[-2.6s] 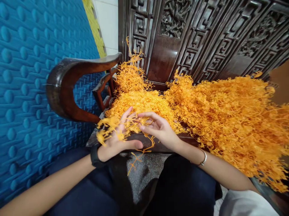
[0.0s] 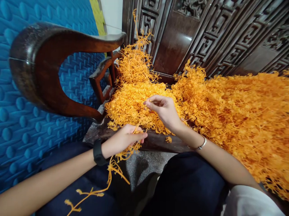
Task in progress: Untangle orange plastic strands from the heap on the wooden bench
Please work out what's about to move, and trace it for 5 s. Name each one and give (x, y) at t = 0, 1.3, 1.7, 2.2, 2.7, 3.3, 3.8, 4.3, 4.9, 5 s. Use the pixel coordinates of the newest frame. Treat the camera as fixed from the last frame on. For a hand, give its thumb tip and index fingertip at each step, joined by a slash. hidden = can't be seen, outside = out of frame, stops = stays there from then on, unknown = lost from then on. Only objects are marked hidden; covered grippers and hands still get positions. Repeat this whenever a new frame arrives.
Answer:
tangled orange plastic branched strand: (124, 151) (121, 157) (121, 154) (122, 157) (124, 150) (122, 157) (125, 152) (127, 145) (127, 136) (128, 134)
left hand: (149, 134)/(142, 144) (148, 138)/(142, 149) (151, 138)/(142, 148) (151, 145)/(142, 153) (147, 127)/(141, 139) (148, 136)/(141, 147) (147, 130)/(141, 141) (148, 124)/(143, 134) (147, 111)/(143, 121) (148, 108)/(143, 118)

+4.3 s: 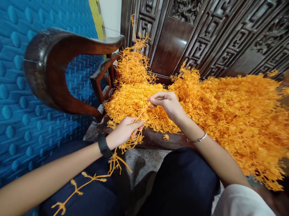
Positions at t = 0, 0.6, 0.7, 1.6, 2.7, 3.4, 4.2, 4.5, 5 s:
tangled orange plastic branched strand: (126, 141) (127, 133) (127, 131) (127, 139) (129, 133) (128, 131) (133, 138) (132, 136) (128, 132)
left hand: (146, 122)/(141, 131) (145, 109)/(141, 118) (146, 107)/(142, 115) (148, 120)/(142, 129) (149, 110)/(143, 120) (148, 106)/(142, 116) (152, 129)/(152, 122) (151, 125)/(150, 114) (148, 117)/(145, 125)
right hand: (149, 100)/(149, 101) (150, 87)/(150, 89) (149, 85)/(149, 87) (160, 92)/(159, 91) (152, 94)/(148, 94) (150, 90)/(146, 91) (161, 92)/(161, 86) (145, 119)/(141, 112) (147, 107)/(150, 104)

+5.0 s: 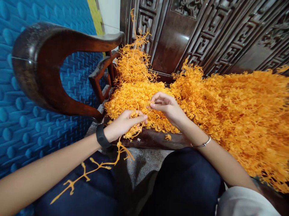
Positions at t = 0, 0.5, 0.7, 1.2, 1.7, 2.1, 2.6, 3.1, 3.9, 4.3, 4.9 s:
tangled orange plastic branched strand: (129, 133) (131, 137) (136, 135) (135, 134) (130, 130) (130, 129) (130, 133) (131, 138) (129, 138) (131, 135) (140, 144)
left hand: (150, 118)/(147, 126) (151, 119)/(150, 125) (153, 120)/(150, 129) (148, 116)/(150, 122) (148, 116)/(146, 119) (146, 113)/(144, 122) (156, 122)/(150, 124) (156, 130)/(153, 121) (155, 129)/(152, 122) (152, 118)/(148, 130) (155, 124)/(159, 135)
right hand: (149, 107)/(152, 104) (149, 106)/(154, 105) (169, 89)/(170, 89) (174, 93)/(173, 84) (149, 114)/(149, 115) (157, 97)/(158, 103) (171, 92)/(170, 85) (143, 127)/(135, 125) (144, 119)/(143, 121) (155, 100)/(159, 100) (176, 90)/(175, 89)

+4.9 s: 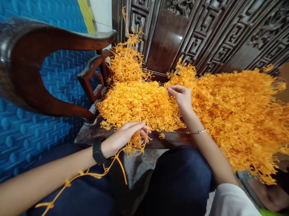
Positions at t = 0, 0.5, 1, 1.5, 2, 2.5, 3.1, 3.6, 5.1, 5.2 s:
tangled orange plastic branched strand: (131, 144) (126, 137) (126, 133) (144, 123) (137, 129) (135, 148) (136, 138) (122, 138) (120, 130) (120, 129)
left hand: (146, 123)/(150, 134) (136, 112)/(144, 113) (135, 112)/(138, 112) (140, 117)/(133, 124) (143, 123)/(141, 123) (145, 142)/(140, 144) (145, 130)/(142, 132) (141, 127)/(137, 122) (141, 120)/(140, 120) (140, 119)/(140, 119)
right hand: (168, 89)/(168, 88) (141, 125)/(137, 123) (134, 130)/(134, 126) (149, 102)/(153, 102) (139, 109)/(144, 109) (171, 88)/(173, 89) (162, 87)/(160, 86) (157, 88)/(157, 80) (146, 100)/(150, 101) (148, 97)/(151, 98)

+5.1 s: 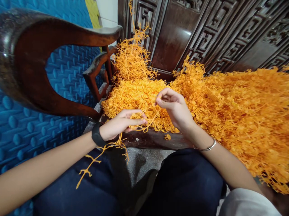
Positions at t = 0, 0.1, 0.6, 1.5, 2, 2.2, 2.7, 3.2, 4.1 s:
tangled orange plastic branched strand: (126, 131) (127, 130) (129, 132) (126, 131) (129, 129) (134, 126) (135, 120) (127, 132) (127, 123)
left hand: (149, 121)/(147, 121) (148, 120)/(147, 120) (151, 126)/(148, 122) (149, 132)/(147, 118) (146, 123)/(142, 129) (145, 120)/(139, 128) (146, 111)/(142, 118) (145, 122)/(142, 132) (141, 111)/(140, 118)
right hand: (154, 100)/(159, 101) (156, 97)/(160, 98) (169, 85)/(170, 83) (137, 126)/(135, 119) (147, 107)/(151, 104) (156, 99)/(159, 103) (158, 87)/(161, 95) (170, 78)/(167, 76) (147, 118)/(141, 110)

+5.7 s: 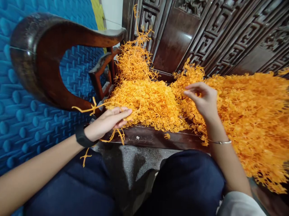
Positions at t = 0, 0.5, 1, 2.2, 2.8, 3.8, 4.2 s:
tangled orange plastic branched strand: (113, 120) (128, 126) (129, 127) (123, 120) (123, 121) (108, 111) (107, 106)
left hand: (134, 112)/(125, 122) (143, 112)/(141, 120) (144, 113)/(141, 116) (142, 122)/(141, 115) (140, 117)/(133, 119) (140, 108)/(136, 116) (136, 104)/(133, 113)
right hand: (186, 92)/(188, 90) (154, 90)/(149, 82) (158, 90)/(152, 85) (133, 118)/(139, 117) (137, 113)/(140, 105) (149, 103)/(143, 102) (149, 98)/(145, 99)

